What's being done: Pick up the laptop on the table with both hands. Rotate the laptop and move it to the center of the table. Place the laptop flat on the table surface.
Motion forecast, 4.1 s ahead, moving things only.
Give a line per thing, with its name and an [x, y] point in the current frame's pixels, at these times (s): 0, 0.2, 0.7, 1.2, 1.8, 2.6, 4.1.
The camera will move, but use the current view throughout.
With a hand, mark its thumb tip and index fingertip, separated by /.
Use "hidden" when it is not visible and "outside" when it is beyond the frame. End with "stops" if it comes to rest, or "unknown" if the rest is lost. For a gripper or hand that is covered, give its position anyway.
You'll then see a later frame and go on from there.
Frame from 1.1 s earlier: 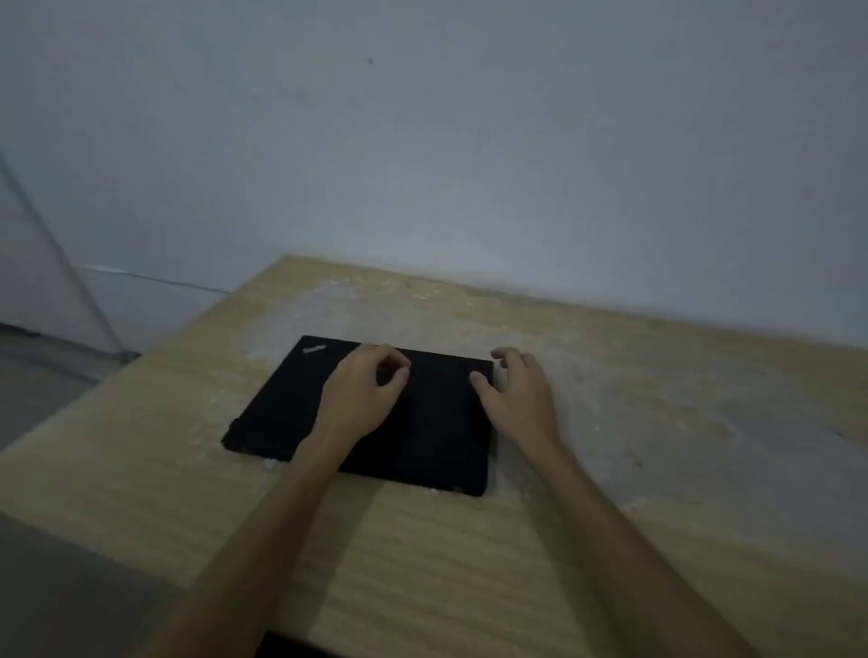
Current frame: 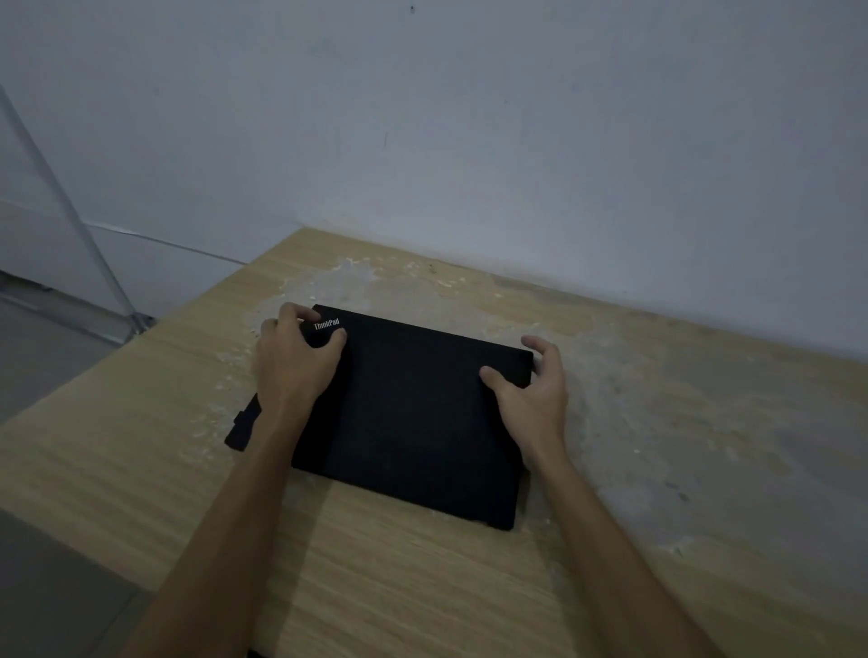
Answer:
black ThinkPad laptop: [400, 410] [403, 421] [502, 369] [557, 322] [576, 378] [614, 309] [651, 385]
left hand: [342, 330]/[318, 318] [345, 333]/[326, 322] [390, 320]/[372, 313] [512, 315]/[476, 310] [533, 341]/[523, 334] [542, 326]/[540, 326] [555, 324]/[544, 336]
right hand: [486, 366]/[518, 338] [497, 355]/[506, 354] [611, 338]/[616, 336] [661, 327]/[672, 332] [624, 340]/[612, 339] [671, 319]/[679, 314] [744, 397]/[743, 386]

